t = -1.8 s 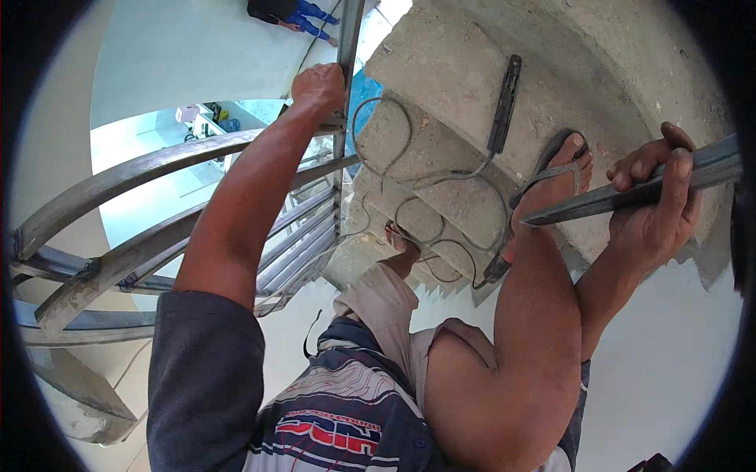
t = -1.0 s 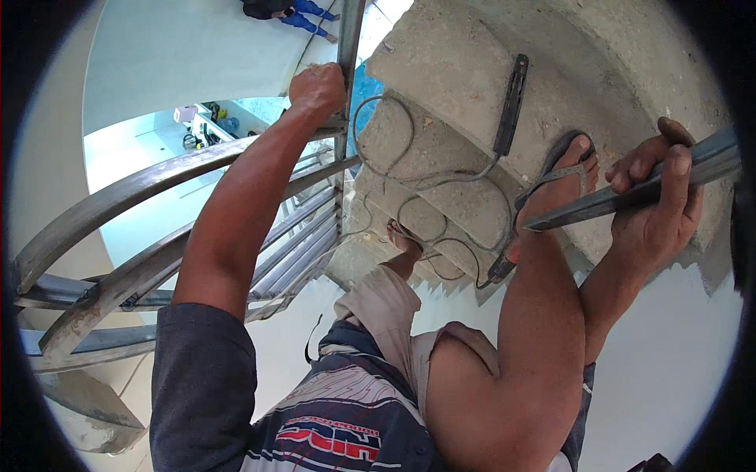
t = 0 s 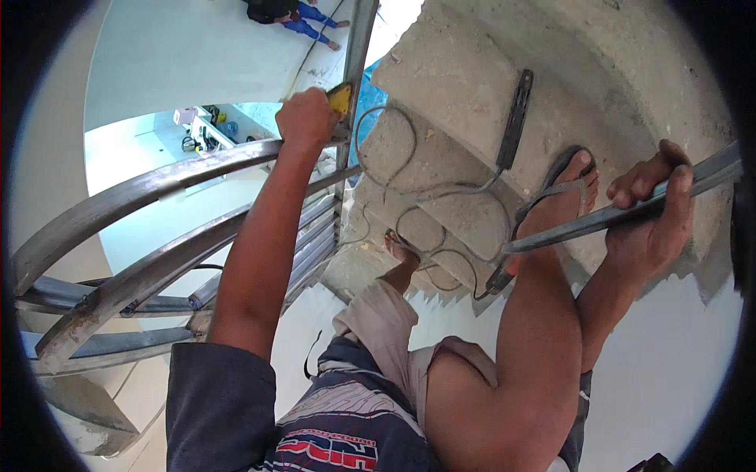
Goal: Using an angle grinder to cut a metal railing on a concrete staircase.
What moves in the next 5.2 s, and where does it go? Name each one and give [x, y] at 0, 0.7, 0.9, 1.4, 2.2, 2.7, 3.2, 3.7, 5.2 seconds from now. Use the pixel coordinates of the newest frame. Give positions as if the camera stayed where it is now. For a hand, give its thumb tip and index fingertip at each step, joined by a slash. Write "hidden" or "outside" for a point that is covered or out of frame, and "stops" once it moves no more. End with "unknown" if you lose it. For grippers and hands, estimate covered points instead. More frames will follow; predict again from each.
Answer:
square steel tube: [661, 198] [657, 139] [648, 130] [598, 125] [498, 228] [460, 256] [581, 191] [619, 126] [628, 142]
red and black angle grinder: [503, 274] [503, 274] [503, 274] [503, 274] [514, 248] [520, 258] [553, 335] [580, 294] [658, 265]
left hand: [337, 114]/[318, 105] [410, 123]/[375, 80] [492, 193]/[481, 135] [527, 140]/[504, 112] [444, 230]/[443, 215] [383, 266]/[387, 254] [515, 206]/[504, 188] [565, 135]/[559, 150] [616, 273]/[600, 274]
right hand: [686, 170]/[658, 140] [601, 157]/[586, 144] [575, 133]/[551, 120] [615, 240]/[610, 227] [493, 279]/[493, 284] [512, 259]/[524, 261] [540, 314]/[555, 318] [565, 275]/[581, 279] [652, 273]/[654, 248]

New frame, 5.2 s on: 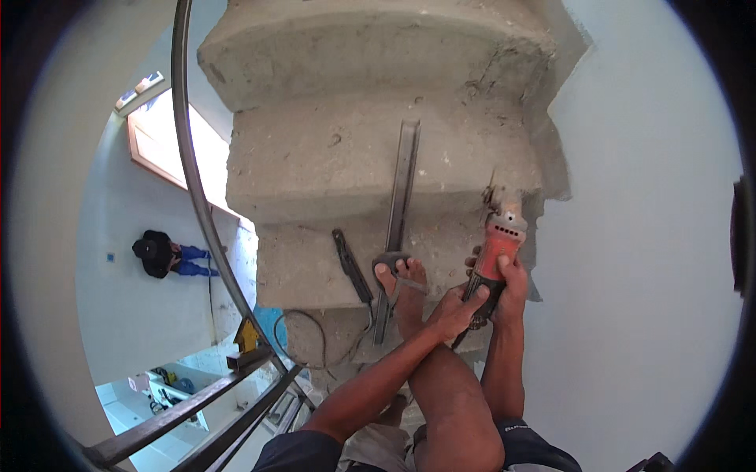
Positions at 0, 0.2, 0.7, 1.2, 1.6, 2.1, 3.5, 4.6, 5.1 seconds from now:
square steel tube: [397, 224] [397, 224] [397, 224] [397, 224] [397, 224] [411, 211] [416, 219] stops
red and black angle grinder: [499, 250] [504, 251] [493, 236] [502, 228] [506, 227] [506, 202] [497, 169] stops
left hand: [486, 287]/[488, 296] [492, 274]/[485, 282] [480, 257]/[487, 275] [489, 250]/[493, 268] [445, 253]/[423, 244] [425, 226]/[418, 236] [426, 224]/[420, 230] stops
right hand: [503, 258]/[495, 241] [521, 260]/[506, 244] [515, 239]/[500, 228] [519, 229]/[508, 224] [486, 236]/[511, 221] [494, 219]/[519, 193] [496, 183]/[499, 173] [499, 189]/[501, 178] [503, 191]/[503, 176]

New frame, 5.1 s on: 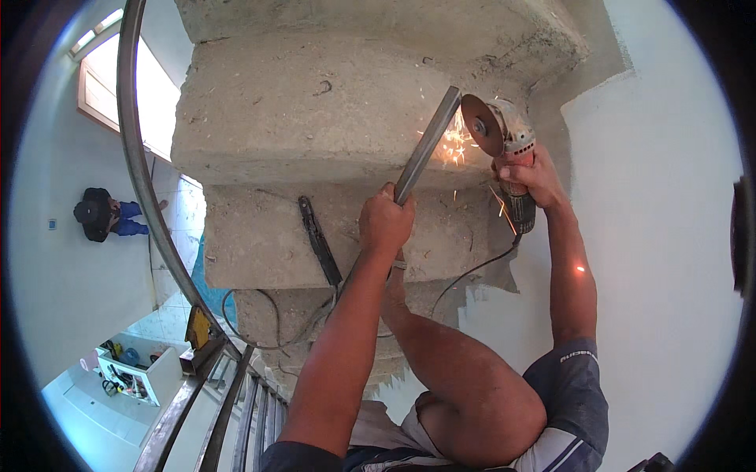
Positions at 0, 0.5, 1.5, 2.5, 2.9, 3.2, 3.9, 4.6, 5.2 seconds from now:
left hand: [408, 193]/[396, 200] [407, 190]/[398, 198] [410, 182]/[401, 198] [403, 173]/[396, 208] [399, 174]/[399, 207] stops
right hand: [502, 174]/[502, 157] [505, 168]/[503, 151] [508, 169]/[509, 158] [504, 156]/[499, 142] [500, 160]/[499, 142] [501, 160]/[498, 151] [507, 179]/[506, 167] [497, 173]/[495, 158] [492, 169]/[494, 151]

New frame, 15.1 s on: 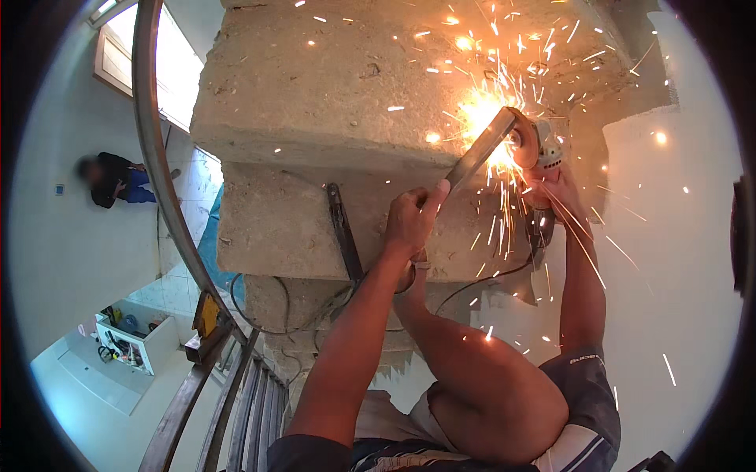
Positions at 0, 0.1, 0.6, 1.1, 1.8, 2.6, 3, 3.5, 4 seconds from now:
square steel tube: [446, 191] [442, 190] [443, 191] [441, 189] [443, 192] [438, 194] [438, 192] [431, 202] [417, 196]
left hand: [438, 186]/[425, 215] [438, 185]/[425, 215] [441, 185]/[427, 214] [438, 185]/[423, 215] [439, 186]/[425, 215] [438, 185]/[424, 215] [438, 185]/[426, 213] [456, 209]/[432, 210] [429, 197]/[429, 202]
right hand: [531, 178]/[525, 166] [527, 178]/[524, 163] [534, 182]/[534, 164] [530, 179]/[532, 163] [526, 184]/[527, 163] [525, 182]/[529, 167] [524, 180]/[527, 162] [528, 184]/[529, 171] [534, 195]/[541, 177]

